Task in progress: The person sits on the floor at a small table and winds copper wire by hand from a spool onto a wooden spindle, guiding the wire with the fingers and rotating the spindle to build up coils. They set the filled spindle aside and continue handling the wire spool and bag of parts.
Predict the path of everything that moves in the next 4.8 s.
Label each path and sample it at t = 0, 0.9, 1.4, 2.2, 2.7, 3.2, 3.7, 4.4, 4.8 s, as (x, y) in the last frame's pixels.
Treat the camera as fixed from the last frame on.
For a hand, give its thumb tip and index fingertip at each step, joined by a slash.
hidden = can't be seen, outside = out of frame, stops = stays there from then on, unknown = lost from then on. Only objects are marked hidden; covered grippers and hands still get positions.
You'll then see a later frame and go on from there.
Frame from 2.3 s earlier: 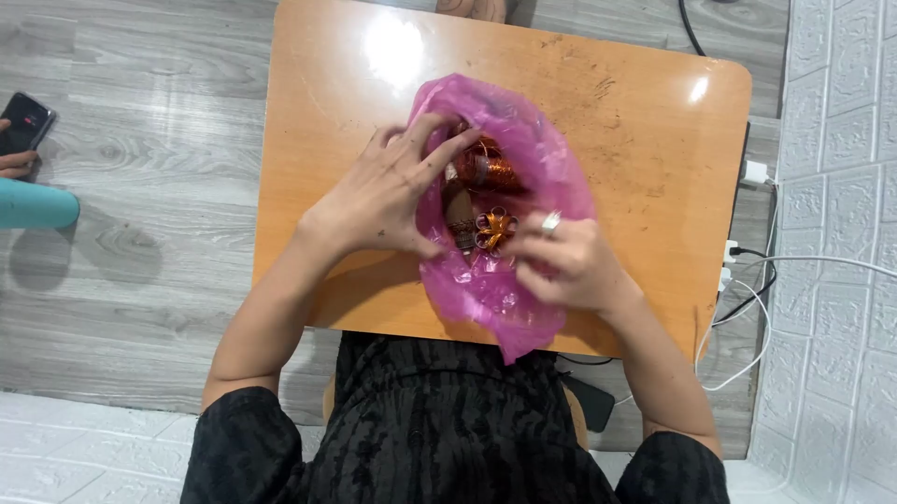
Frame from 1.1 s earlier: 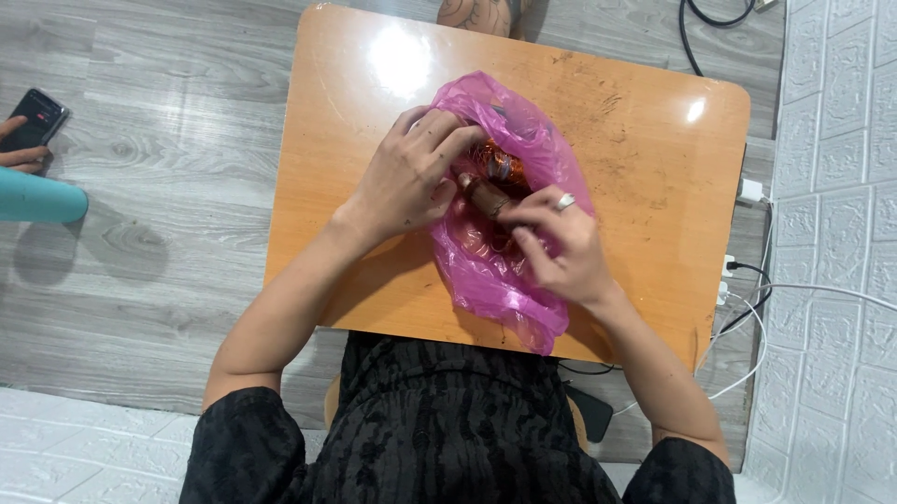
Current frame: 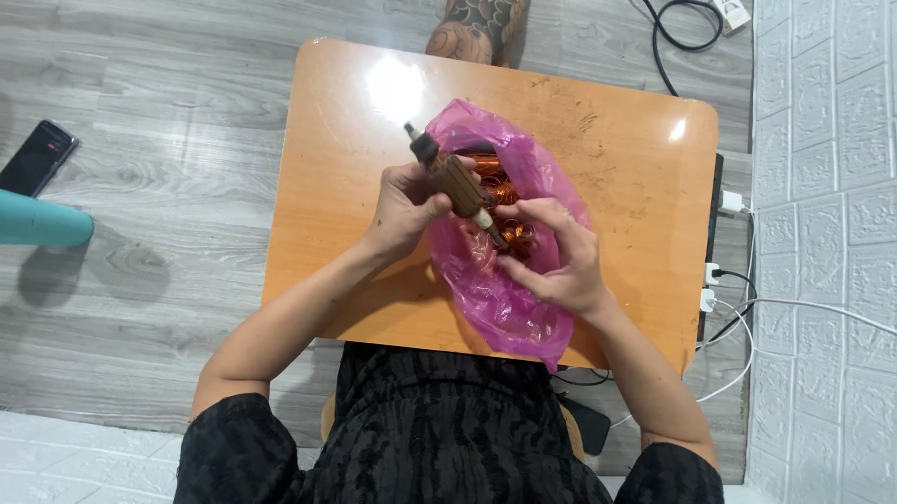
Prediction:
bare brown wooden spindle: (457, 186) (494, 238) (639, 169) (597, 182) hidden hidden hidden hidden hidden
copper-wound spindle: (484, 165) (484, 165) (484, 165) (484, 165) (483, 168) (489, 176) (492, 174) (540, 192) (670, 140)
grey spool of copper wire: (500, 195) (500, 195) (500, 195) (492, 200) (502, 206) (514, 212) (510, 215) (491, 221) (508, 208)
left hand: (453, 204)/(474, 165) (509, 261)/(511, 216) (458, 176)/(469, 166) (491, 206)/(488, 203) (496, 224)/(495, 208) (500, 249)/(497, 231) (493, 211)/(498, 210) (520, 242)/(499, 164) (509, 216)/(498, 155)
right hand: (492, 256)/(514, 199) (488, 252)/(510, 221) (622, 182)/(657, 147) (537, 224)/(496, 230) (532, 168)/(527, 161) (541, 185)/(529, 166) (536, 163)/(529, 155) (610, 191)/(611, 168) (722, 153)/(705, 156)

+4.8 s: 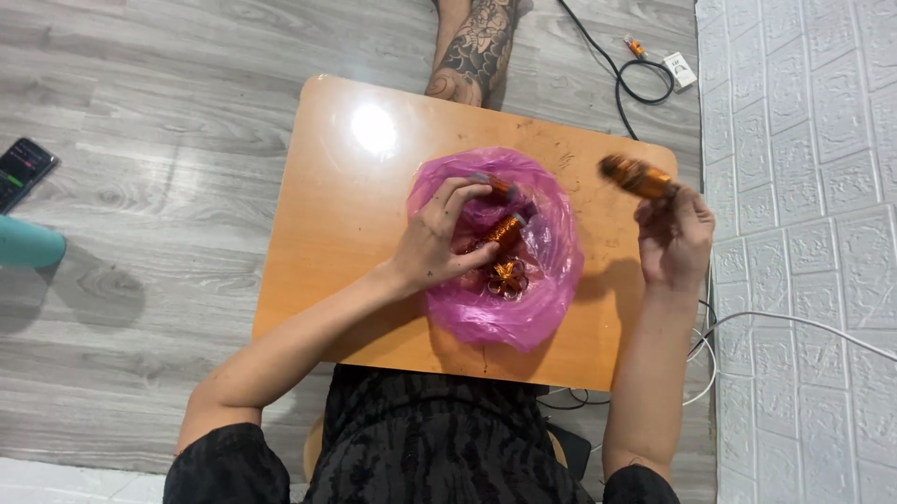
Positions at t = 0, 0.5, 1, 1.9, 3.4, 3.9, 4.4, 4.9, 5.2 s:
copper-wound spindle: (642, 179) (669, 168) (531, 240) (547, 234) (543, 215) (597, 206) (641, 189) (590, 208) (542, 234)
left hand: (500, 243)/(491, 187) (503, 263)/(503, 209) (486, 241)/(495, 228) (495, 242)/(502, 201) (488, 223)/(487, 217) (448, 175)/(449, 180) (473, 215)/(462, 227) (495, 226)/(499, 208) (498, 248)/(500, 189)
right hand: (686, 192)/(672, 194) (702, 194)/(686, 195) (585, 214)/(567, 219) (615, 216)/(598, 215) (612, 211)/(592, 208) (671, 210)/(647, 209) (699, 202)/(674, 206) (663, 209)/(642, 217) (612, 213)/(590, 217)

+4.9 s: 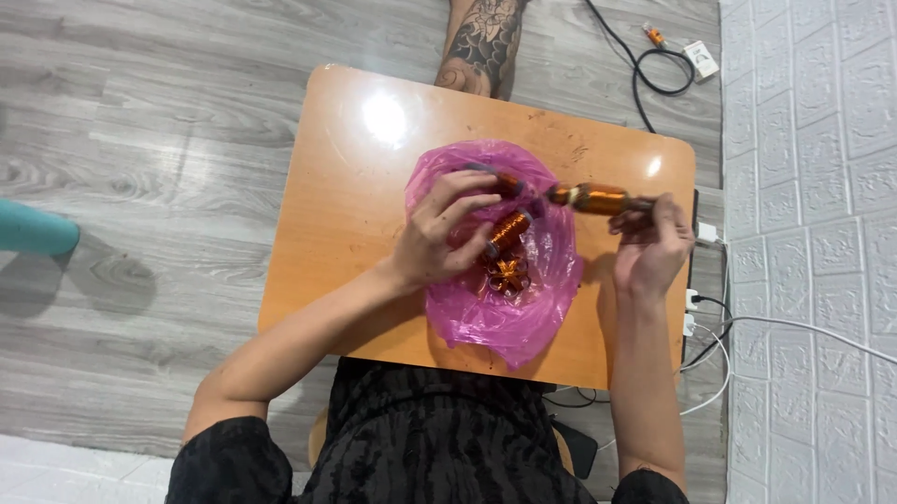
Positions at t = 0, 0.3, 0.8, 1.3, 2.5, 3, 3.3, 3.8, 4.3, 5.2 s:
copper-wound spindle: (597, 199) (548, 225) (555, 221) (582, 211) (594, 209) (591, 210) (594, 203) (603, 183) stops
left hand: (499, 217)/(504, 198) (502, 239)/(505, 179) (496, 231)/(493, 227) (481, 209)/(477, 209) (486, 219)/(490, 213) (481, 219)/(487, 211) (482, 217)/(486, 211) (479, 218)/(484, 212) (482, 218)/(486, 212) (472, 226)/(496, 218)
right hand: (673, 199)/(651, 208) (621, 203)/(597, 207) (628, 201)/(606, 205) (643, 196)/(622, 202) (636, 181)/(627, 181) (613, 185)/(604, 181) (576, 213)/(587, 192) (593, 192)/(605, 172) (588, 196)/(607, 177) (590, 195)/(613, 171)

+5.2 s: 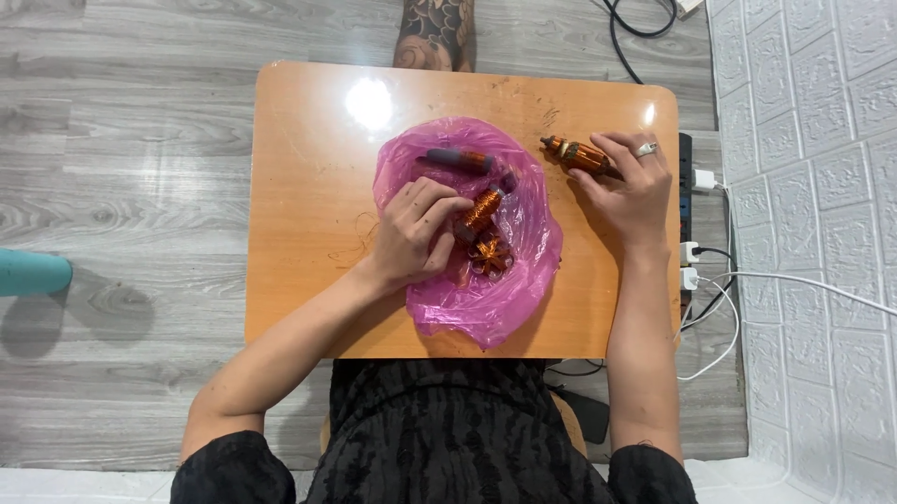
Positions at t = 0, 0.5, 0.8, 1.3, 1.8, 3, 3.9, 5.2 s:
copper-wound spindle: (583, 158) (591, 152) (607, 139) (616, 166) (475, 284) (455, 261) stops
grey spool of copper wire: (479, 214) (483, 217) (488, 218) (480, 208) (436, 176) (688, 85) (687, 155) (661, 132)
left hand: (448, 214)/(471, 204) (483, 241)/(468, 208) (468, 243)/(469, 214) (467, 230)/(473, 200) (452, 198)/(439, 162) (470, 73)/(503, 57) (413, 123)/(421, 129) (455, 219)/(456, 176)
right hand: (570, 166)/(590, 139) (583, 163)/(596, 134) (588, 144)/(617, 114) (596, 172)/(636, 143) (491, 298)/(497, 274) (661, 123)/(696, 14) (687, 181)/(660, 128) (639, 141)/(670, 99)

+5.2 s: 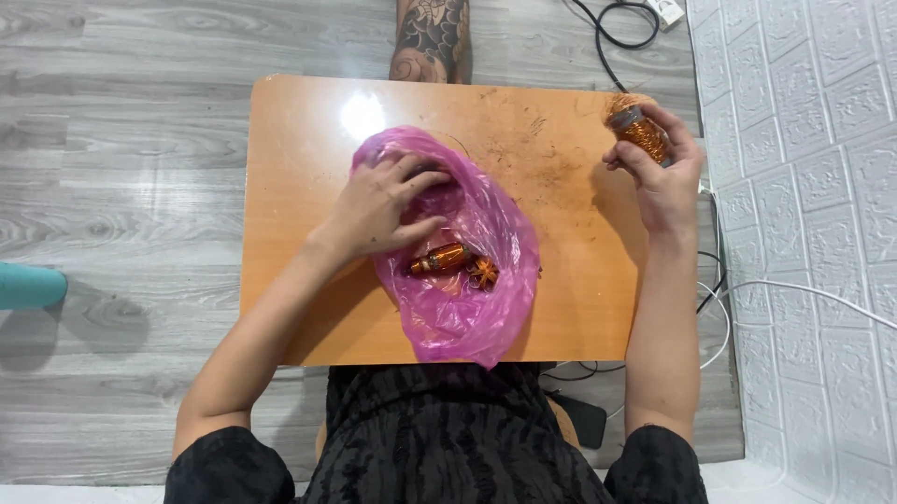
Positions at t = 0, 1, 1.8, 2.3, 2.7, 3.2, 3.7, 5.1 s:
pink plastic bag: (448, 245) (393, 209) (415, 211) (399, 214) (359, 206) (69, 259) (158, 285) (155, 298)
grey spool of copper wire: (641, 136) (621, 142) (619, 145) (623, 143) (624, 142) (584, 154) (582, 155) (589, 140)
left hand: (445, 222)/(445, 181) (321, 125)/(260, 74) (375, 186)/(350, 72) (454, 304)/(402, 174) (331, 228)/(341, 211) (50, 254)/(65, 245) (118, 282)/(67, 295) (377, 129)/(363, 95)
right hand: (620, 145)/(647, 104) (611, 167)/(634, 108) (607, 166)/(631, 113) (610, 160)/(635, 115) (609, 159)/(637, 114) (567, 166)/(590, 126) (561, 167)/(593, 124) (572, 137)/(620, 121)

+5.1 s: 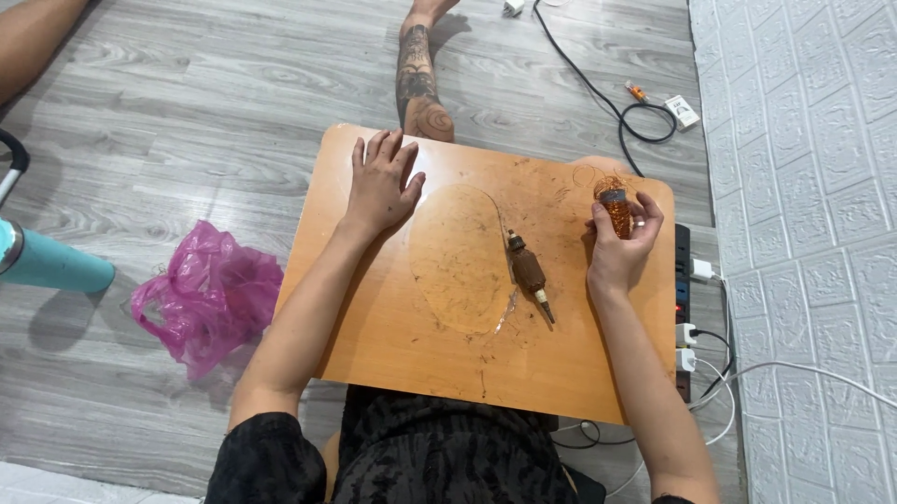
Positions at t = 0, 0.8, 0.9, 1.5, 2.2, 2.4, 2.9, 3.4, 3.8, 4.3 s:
grey spool of copper wire: (614, 209) (571, 215) (562, 221) (536, 227) (486, 217) (469, 223) (465, 239) (471, 241) (461, 235) (432, 205)
left hand: (422, 176)/(415, 146) (471, 206)/(477, 184) (482, 220)/(490, 196) (505, 244)/(497, 185) (485, 206)/(491, 188) (462, 206)/(484, 191) (494, 269)/(492, 212) (499, 268)/(497, 216) (495, 255)/(490, 211) (472, 226)/(459, 181)
right hand: (598, 204)/(643, 195) (540, 229)/(585, 185) (536, 234)/(578, 185) (507, 235)/(561, 190) (503, 252)/(554, 197) (537, 233)/(565, 197) (527, 246)/(528, 224) (508, 244)/(529, 219) (546, 224)/(558, 207) (590, 210)/(607, 197)

